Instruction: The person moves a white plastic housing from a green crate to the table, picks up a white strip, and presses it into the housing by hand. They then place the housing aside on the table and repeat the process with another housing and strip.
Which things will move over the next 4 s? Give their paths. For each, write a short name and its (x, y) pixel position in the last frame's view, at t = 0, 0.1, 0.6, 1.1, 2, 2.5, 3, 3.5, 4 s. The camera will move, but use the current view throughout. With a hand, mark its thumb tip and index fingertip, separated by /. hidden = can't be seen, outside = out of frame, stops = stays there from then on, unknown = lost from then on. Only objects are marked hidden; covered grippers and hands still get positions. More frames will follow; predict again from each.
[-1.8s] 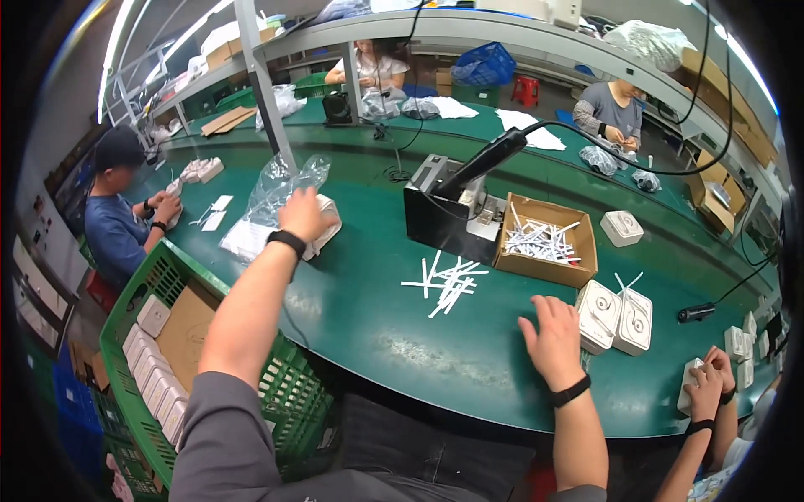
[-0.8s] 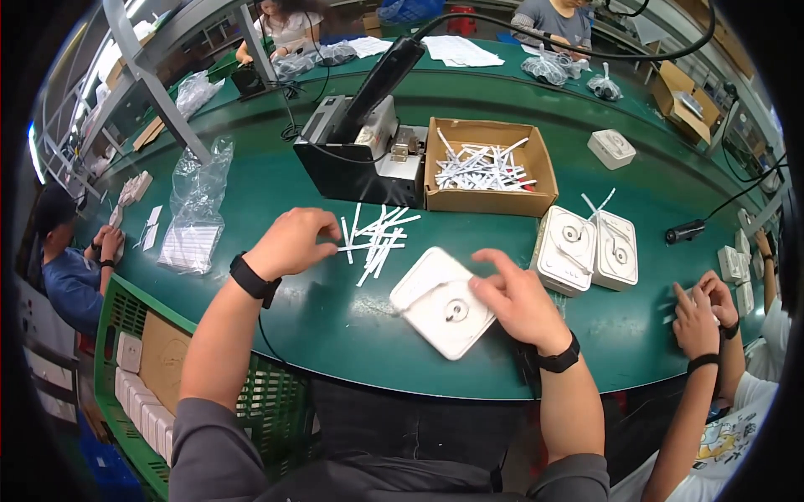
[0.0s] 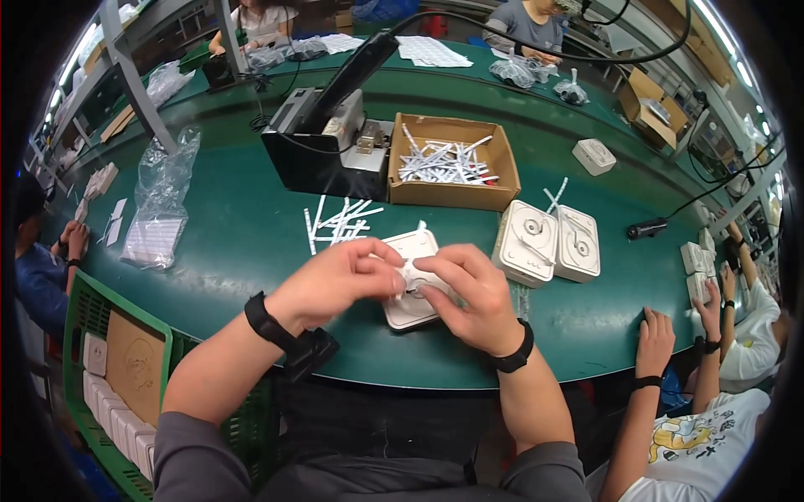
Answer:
white strip: (416, 245) (420, 282) (453, 237) (447, 249) (428, 276) (431, 290) (421, 297) stops
left hand: (395, 279)/(394, 264) (411, 290)/(408, 273) (420, 311)/(429, 268) (402, 308)/(407, 283) (403, 289)/(406, 279) (400, 289)/(408, 277) (395, 281)/(401, 273) (385, 284)/(386, 269) (392, 303)/(397, 290)
right hand: (422, 289)/(421, 271) (425, 284)/(424, 264) (459, 255)/(458, 251) (455, 255)/(451, 255) (430, 284)/(419, 285) (423, 295)/(417, 288) (422, 300)/(421, 309) (424, 289)/(419, 295) (425, 300)/(423, 298)

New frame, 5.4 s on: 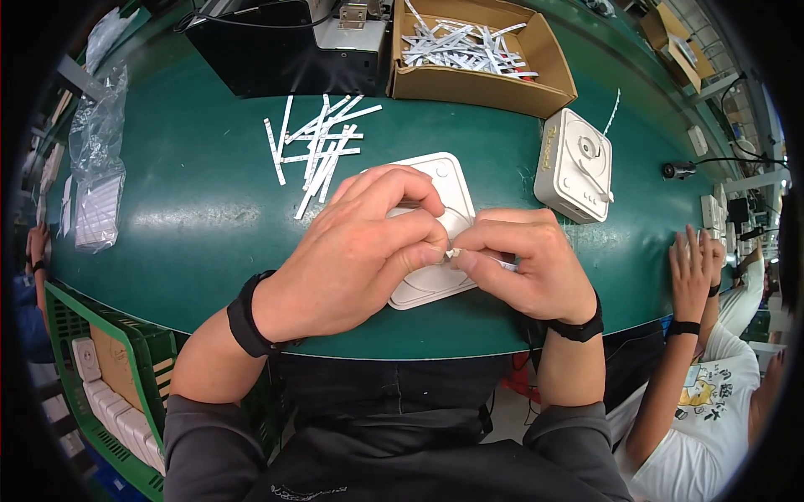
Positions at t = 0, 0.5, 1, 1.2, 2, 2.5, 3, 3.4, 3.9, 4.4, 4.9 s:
white plastic housing: (422, 231) (421, 231) (421, 231) (419, 231) (419, 235) (416, 230) (414, 241) (458, 174) (583, 158) stops
white strip: (457, 255) (459, 265) (457, 262) (454, 269) (451, 276) (449, 269) (629, 180) stops
left hand: (427, 255)/(423, 250) (429, 259)/(427, 256) (428, 265)/(427, 258) (428, 270)/(426, 263) (429, 270)/(418, 267) (428, 267)/(416, 261) (377, 167)/(370, 167) (367, 157)/(360, 160) (387, 175)/(376, 174) outside (70, 362)/(70, 364)
right hand: (465, 260)/(458, 255) (465, 271)/(460, 266) (461, 269)/(459, 266) (462, 273)/(459, 268) (455, 281)/(448, 274) (452, 277)/(444, 268) (455, 281)/(480, 243) (418, 239)/(424, 173) (552, 202)/(569, 158) (439, 201)/(434, 154) (456, 203)/(449, 161)

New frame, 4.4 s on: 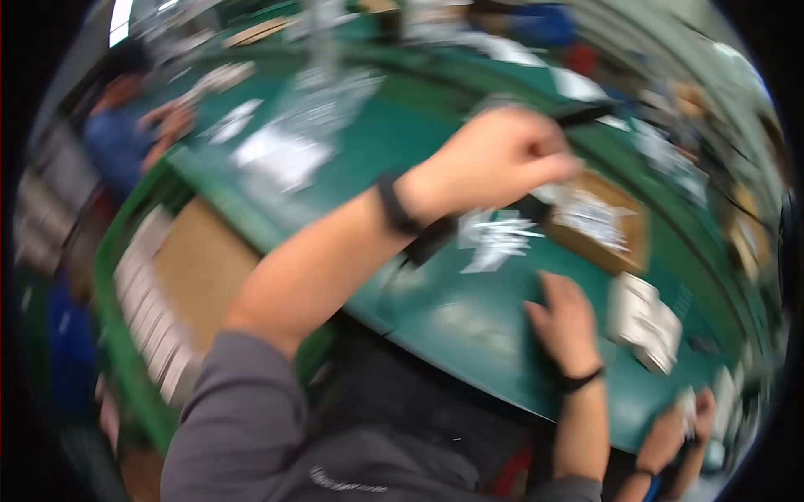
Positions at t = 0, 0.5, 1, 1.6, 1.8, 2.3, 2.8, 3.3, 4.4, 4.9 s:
white plastic housing: hidden (182, 385) (182, 378) (183, 371) (182, 371) (251, 202) (405, 196) stops
white plastic housing: hidden (169, 356) (169, 356) (169, 356) (169, 356) (169, 356) (171, 359) (173, 361) (161, 294) (354, 177)
white plastic housing: hidden (159, 341) (159, 341) (159, 341) (159, 341) (159, 341) (161, 340) (163, 340) (151, 251) (342, 153)
left hand: (558, 174)/(541, 170) (165, 226)/(158, 227) (199, 388)/(172, 350) (188, 384)/(171, 361) (186, 379)/(169, 353) (258, 188)/(251, 143) (388, 169)/(356, 139) (177, 366)/(151, 326) (166, 293)/(139, 244) (357, 172)/(318, 138)
right hand: (533, 307)/(543, 277) (540, 315)/(547, 286) (543, 307)/(549, 279) (535, 329)/(543, 300) (530, 331)/(538, 304) (527, 330)/(538, 304) (524, 333)/(534, 307) (548, 325)/(550, 298) (530, 331)/(540, 305) (525, 328)/(536, 306)

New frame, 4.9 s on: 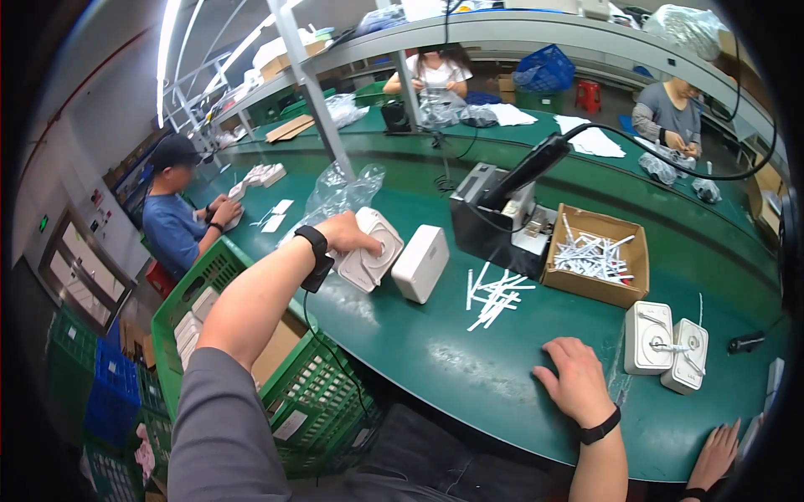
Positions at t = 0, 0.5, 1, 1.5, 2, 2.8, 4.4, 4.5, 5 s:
white plastic housing: (372, 255) (391, 255) stops
white plastic housing: hidden hidden (245, 381) (239, 329) (339, 230) (352, 245) (353, 235) stops
white plastic housing: (199, 365) (199, 365) (199, 365) (199, 365) (199, 365) (199, 365) (210, 375) (207, 382) (210, 383)
left hand: (379, 250)/(349, 224) (360, 223)/(340, 224) (246, 367)/(226, 360) (232, 327)/(236, 327) (340, 230)/(330, 223) (350, 256)/(343, 252) (211, 385)/(189, 355) (204, 393)/(185, 361) (214, 386)/(197, 345)
right hand: (539, 373)/(548, 351) (542, 372)/(550, 351) (551, 365)/(557, 342) (549, 361)/(556, 341) (538, 373)/(547, 352) (553, 366)/(557, 348) (573, 342)/(573, 342) (556, 343)/(557, 342) (553, 350)/(557, 343)

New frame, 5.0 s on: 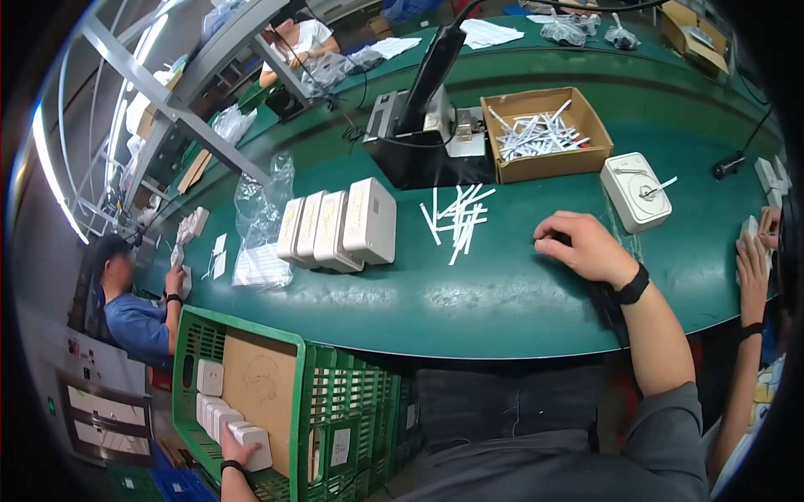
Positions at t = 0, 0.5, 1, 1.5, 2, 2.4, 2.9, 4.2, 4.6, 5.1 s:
white plastic housing: (253, 448) (189, 368) (298, 317) (335, 309) (307, 298) (304, 298) (296, 295) stops
white plastic housing: (239, 435) (166, 338) (271, 296) (306, 307) (282, 281) (282, 282) (271, 294) stops
white plastic housing: (214, 426) (214, 426) (214, 426) (214, 426) (214, 426) (214, 426) (214, 426) (235, 421) (235, 425) (240, 426)
white plastic housing: (205, 419) (205, 419) (205, 419) (205, 419) (205, 419) (205, 419) (205, 419) (219, 414) (218, 417) (225, 418)
left hand: (257, 447)/(221, 420) (192, 367)/(154, 323) (297, 308)/(271, 270) (346, 296)/(312, 274) (319, 296)/(272, 255) (321, 296)/(264, 262) (285, 241)/(265, 236) (247, 427)/(210, 413) stops
right hand: (542, 247)/(543, 239) (531, 252)/(533, 242) (543, 271)/(545, 254) (541, 279)/(542, 260) (540, 281)/(541, 261) (547, 274)/(546, 255) (551, 267)/(550, 251) (566, 251)/(564, 232) (577, 271)/(574, 247) (546, 286)/(543, 262)

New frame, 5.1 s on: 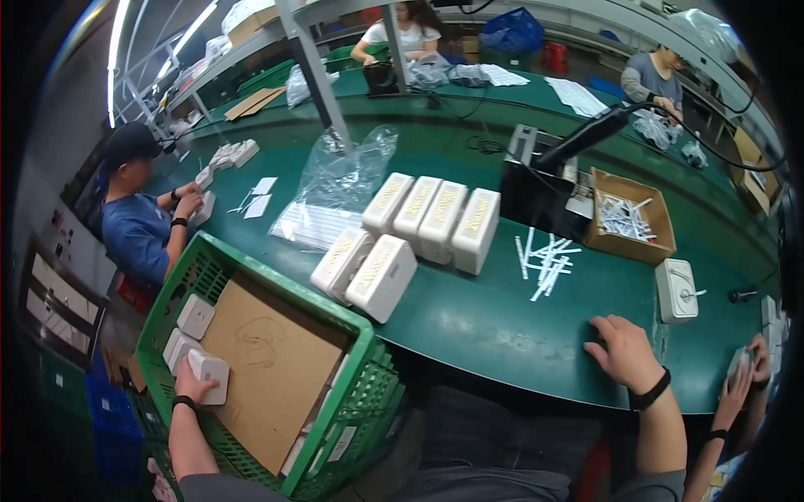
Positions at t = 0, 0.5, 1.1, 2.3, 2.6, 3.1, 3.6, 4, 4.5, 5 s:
white plastic housing: (209, 379) (219, 310) (451, 304) (500, 347) (577, 360) (584, 351) stops
white plastic housing: (195, 365) (223, 256) (420, 278) (410, 286) stops
white strip: hidden hidden hidden hidden hidden hidden (558, 254) (549, 273) (544, 250) (601, 307)
left hand: (214, 386)/(184, 351) (220, 327)/(197, 265) (429, 321)/(390, 256) (500, 392)/(478, 340) (552, 393)/(575, 345) (537, 278)/(529, 263) (541, 270)/(540, 254) (526, 282)/(530, 274) (525, 261)/(526, 254) (577, 324)/(579, 300)
right hand: (592, 347)/(597, 327) (583, 340)/(586, 322) (582, 344)/(589, 328) (556, 277)/(555, 264) (569, 269)/(567, 263) (604, 306)/(605, 300) (602, 317)/(605, 302) (600, 317)/(604, 303) (600, 314)/(605, 301) (608, 305)/(600, 300)

